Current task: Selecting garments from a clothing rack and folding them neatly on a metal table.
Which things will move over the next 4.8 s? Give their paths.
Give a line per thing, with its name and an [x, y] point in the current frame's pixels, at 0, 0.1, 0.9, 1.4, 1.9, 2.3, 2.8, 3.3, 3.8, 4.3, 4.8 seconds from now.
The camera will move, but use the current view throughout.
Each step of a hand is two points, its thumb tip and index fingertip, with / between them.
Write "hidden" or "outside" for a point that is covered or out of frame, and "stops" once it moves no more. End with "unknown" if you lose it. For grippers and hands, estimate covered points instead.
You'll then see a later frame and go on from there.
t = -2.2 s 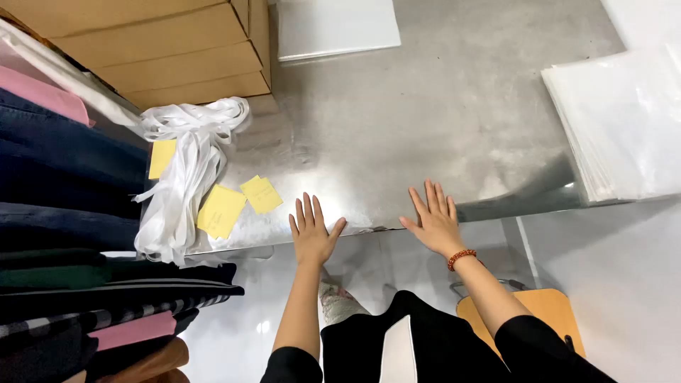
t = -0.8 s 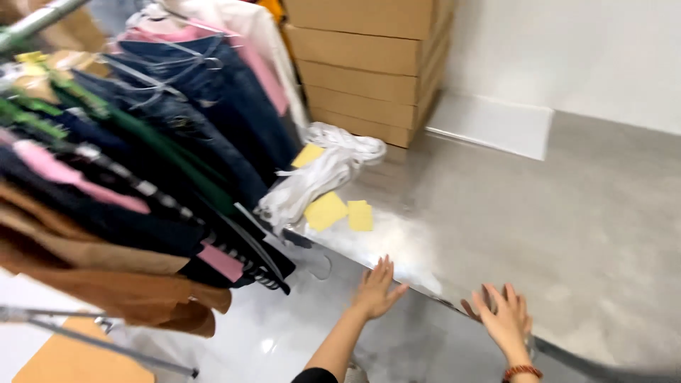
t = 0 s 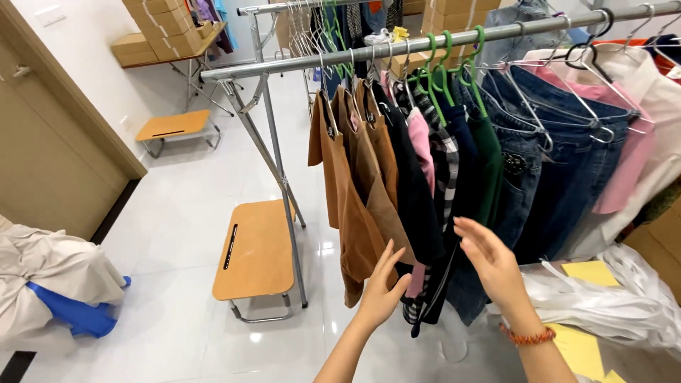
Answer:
black printed T-shirt: [415, 197] [415, 197] [415, 197] [404, 191] [393, 205] [376, 191] stops
left hand: [409, 274]/[404, 247] [403, 255]/[400, 230] [404, 135]/[388, 122] [410, 138]/[398, 141] [408, 156]/[395, 154] [413, 182]/[400, 148] outside outside unknown
right hand: [464, 241]/[458, 220] [441, 199]/[437, 179] [398, 130]/[401, 107] [387, 120]/[388, 111] [381, 118]/[374, 116] [397, 151]/[397, 143] outside unknown

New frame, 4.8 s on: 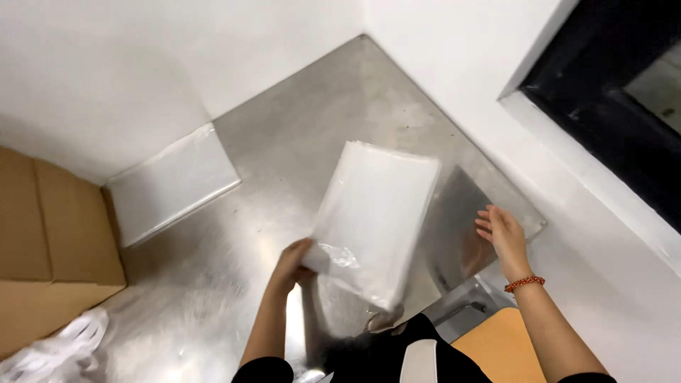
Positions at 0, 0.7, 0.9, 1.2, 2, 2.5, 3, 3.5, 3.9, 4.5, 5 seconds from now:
thick stack of clear plastic bags: [372, 221] [324, 233] [319, 240] [235, 188] [167, 179] [168, 171] [144, 181] hidden hidden hidden hidden
left hand: [313, 237]/[306, 241] [285, 303]/[267, 289] [266, 298]/[265, 289] [163, 256]/[163, 248] [161, 237]/[109, 216] [173, 226]/[127, 206] [179, 285]/[145, 278] outside outside outside outside
right hand: [494, 206]/[487, 209] [367, 213]/[372, 208] [360, 218]/[369, 209] [280, 170]/[282, 160] [223, 170]/[221, 156] [216, 160]/[236, 147] [173, 198]/[175, 179] outside outside unknown

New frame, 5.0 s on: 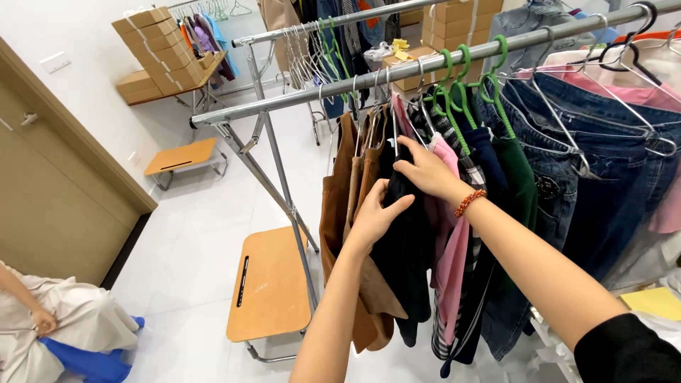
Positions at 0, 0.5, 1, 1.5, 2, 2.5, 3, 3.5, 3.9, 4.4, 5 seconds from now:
black printed T-shirt: [406, 239] [400, 240] [407, 268] [418, 305] [438, 335] outside outside outside outside outside outside
silver wire hanger: [395, 128] [396, 151] [409, 128] [396, 136] [391, 162] [391, 162] [391, 162] hidden hidden hidden hidden
left hand: [415, 196]/[402, 190] [413, 241]/[404, 231] [399, 223]/[395, 231] [404, 237]/[397, 245] [434, 273]/[420, 287] outside/[407, 374] outside outside outside outside outside
right hand: [393, 163]/[395, 138] [391, 159]/[384, 137] [417, 115]/[383, 116] [402, 166]/[384, 161] [442, 278]/[443, 253] outside outside outside [427, 360]/[420, 356] [460, 345]/[457, 336] outside

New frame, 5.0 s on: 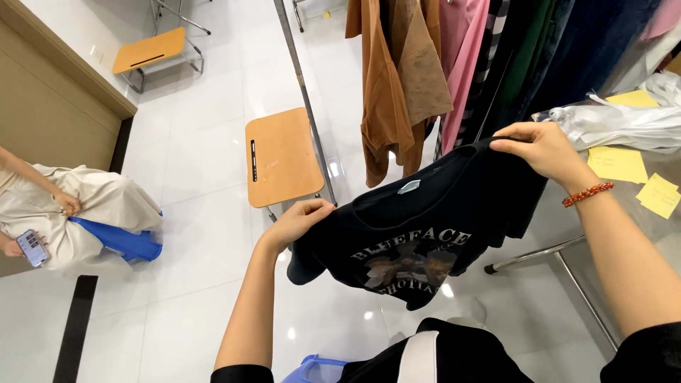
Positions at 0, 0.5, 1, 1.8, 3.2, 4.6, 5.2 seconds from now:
black printed T-shirt: [417, 232] [415, 201] [405, 202] [394, 223] [424, 219] [479, 186] [596, 252]
left hand: [334, 204]/[331, 222] [339, 182]/[334, 187] [312, 186]/[310, 190] [331, 174]/[321, 193] [404, 170]/[407, 160] [383, 168]/[389, 165] [506, 160]/[507, 159]
right hand: [493, 145]/[492, 141] [508, 94]/[506, 98] [473, 153]/[463, 135] [461, 151]/[453, 155] [422, 157]/[418, 138] [570, 144]/[601, 140] outside

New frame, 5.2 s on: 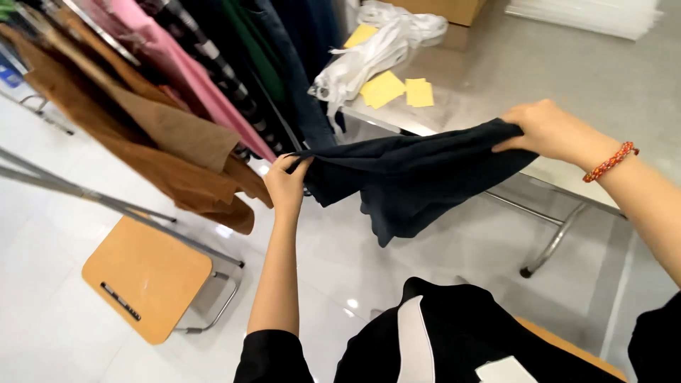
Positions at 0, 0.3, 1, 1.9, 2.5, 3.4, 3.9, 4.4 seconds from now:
black printed T-shirt: [415, 179] [476, 171] [579, 171] [668, 109] [675, 105] [667, 88] [650, 99] [651, 96]
left hand: [310, 159]/[311, 156] [400, 148]/[398, 143] [440, 122]/[435, 120] [526, 23]/[518, 30] [572, 16]/[560, 22] [571, 52]/[569, 46] [577, 59]/[571, 40] [575, 61]/[567, 42]
right hand: [495, 148]/[504, 144] [590, 161]/[596, 172] outside outside outside outside outside outside

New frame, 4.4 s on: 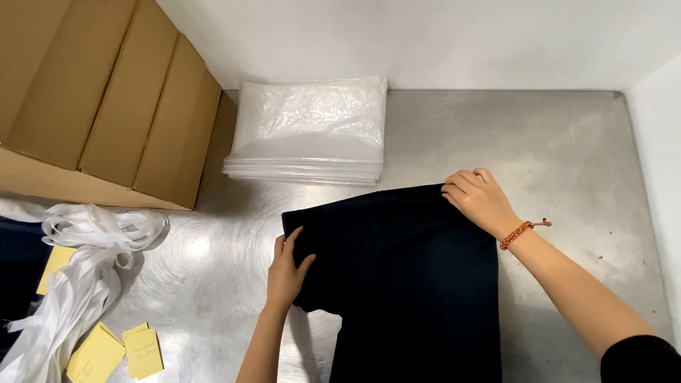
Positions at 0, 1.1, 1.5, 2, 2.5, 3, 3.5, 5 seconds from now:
black printed T-shirt: [406, 282] [409, 286] [412, 292] [413, 305] [414, 350] [421, 333] [439, 295] [432, 327]
left hand: [314, 258]/[301, 229] [314, 258]/[301, 227] [317, 266]/[299, 226] [312, 266]/[295, 225] [350, 297]/[370, 248] [376, 286]/[381, 269] [411, 223]/[392, 209] [400, 248]/[400, 224]
right hand: [444, 192]/[447, 191] [454, 180]/[459, 181] [396, 213]/[392, 200] [322, 300]/[327, 261] [382, 296]/[384, 252] [485, 314]/[499, 303] [488, 199]/[498, 194] [491, 249]/[496, 244]

